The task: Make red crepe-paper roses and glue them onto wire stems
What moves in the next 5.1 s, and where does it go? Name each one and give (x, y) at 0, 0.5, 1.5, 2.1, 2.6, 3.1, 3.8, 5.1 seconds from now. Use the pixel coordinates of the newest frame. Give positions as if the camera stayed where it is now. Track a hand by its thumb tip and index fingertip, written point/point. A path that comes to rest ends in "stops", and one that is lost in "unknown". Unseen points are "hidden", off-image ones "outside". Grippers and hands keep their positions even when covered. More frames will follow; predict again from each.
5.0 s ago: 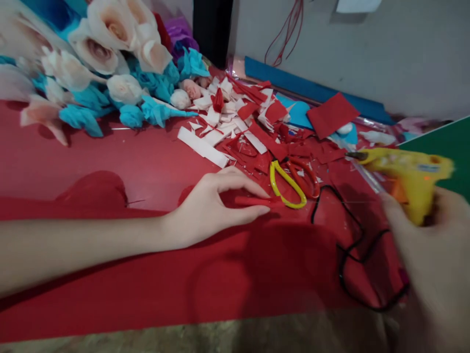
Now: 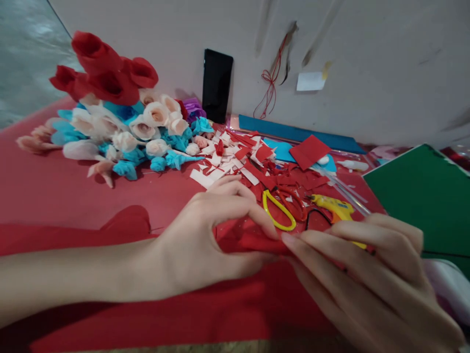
red crepe-paper rosebud on wire stem: (261, 243) (261, 245) (255, 228) (249, 234) (257, 237) (260, 224) (267, 209) (281, 223)
left hand: (266, 246)/(273, 238) (270, 249)/(271, 243) (268, 233)/(262, 228) (260, 239)/(261, 237) (262, 243)/(262, 239) (264, 237)/(267, 223) (274, 227)/(270, 236) (276, 240)/(282, 203)
right hand: (313, 245)/(289, 239) (300, 254)/(293, 243) (349, 200)/(345, 206) (291, 204)/(297, 208) (291, 197)/(289, 181) (268, 246)/(268, 269) (282, 225)/(258, 250) (265, 248)/(262, 260)

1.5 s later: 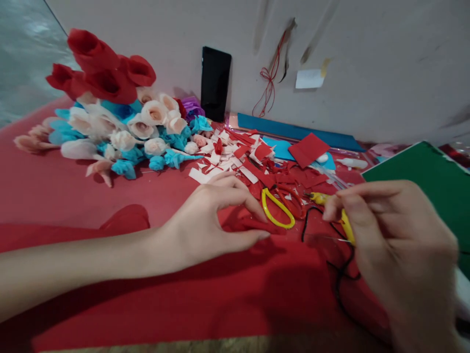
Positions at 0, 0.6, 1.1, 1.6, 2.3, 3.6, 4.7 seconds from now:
red crepe-paper rosebud on wire stem: (253, 226) (247, 231) (256, 234) (259, 221) (265, 206) (279, 220) (285, 242)
left hand: (266, 231)/(260, 225) (258, 237)/(260, 235) (260, 240)/(261, 236) (262, 234)/(265, 220) (272, 224)/(268, 233) (273, 237)/(279, 200) (269, 234)/(277, 228)
right hand: (346, 197)/(343, 202) (290, 202)/(296, 206) (289, 195)/(287, 179) (266, 243)/(267, 266) (280, 222)/(256, 247) (263, 246)/(260, 257) (267, 237)/(262, 240)

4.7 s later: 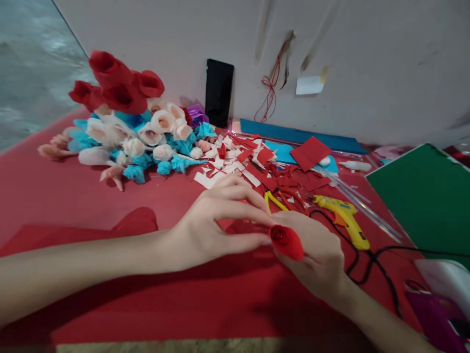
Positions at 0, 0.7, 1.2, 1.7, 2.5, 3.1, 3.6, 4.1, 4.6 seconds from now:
red crepe-paper rosebud on wire stem: (286, 242) (264, 264) (257, 272) (270, 260) (302, 229) (281, 230) (278, 223) (275, 218) (279, 213)
red crepe-paper petal: hidden (205, 225) (211, 222) (218, 219) (273, 205) (287, 226) (282, 219) (284, 217) (288, 218)
right hand: (269, 238)/(264, 240) (268, 269)/(276, 279) (270, 284)/(272, 291) unknown

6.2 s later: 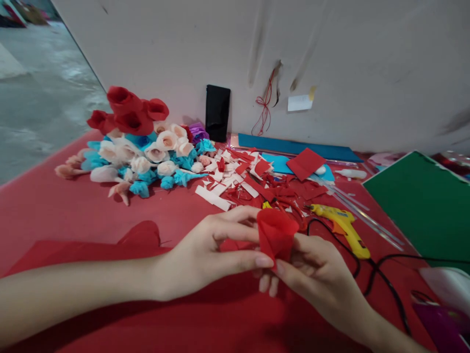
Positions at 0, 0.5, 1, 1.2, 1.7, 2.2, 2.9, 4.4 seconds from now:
red crepe-paper rosebud on wire stem: (276, 232) (279, 239) (258, 256) (258, 262) (277, 273) (258, 276) (274, 279) (272, 267)
red crepe-paper petal: (280, 237) (282, 244) (263, 259) (263, 265) hidden hidden hidden hidden
left hand: (275, 260)/(275, 279) (273, 272)/(281, 283) (264, 284)/(274, 271) (265, 280)/(281, 260) (259, 288)/(278, 281) (258, 282)/(271, 294) (265, 284)/(266, 288) (258, 276)/(264, 275)
right hand: (264, 261)/(259, 266) (265, 276)/(267, 286) (270, 277)/(274, 284) (274, 280)/(290, 291) (280, 294)/(296, 302) (284, 302)/(284, 305) (281, 298)/(288, 303) (290, 279)/(281, 275)

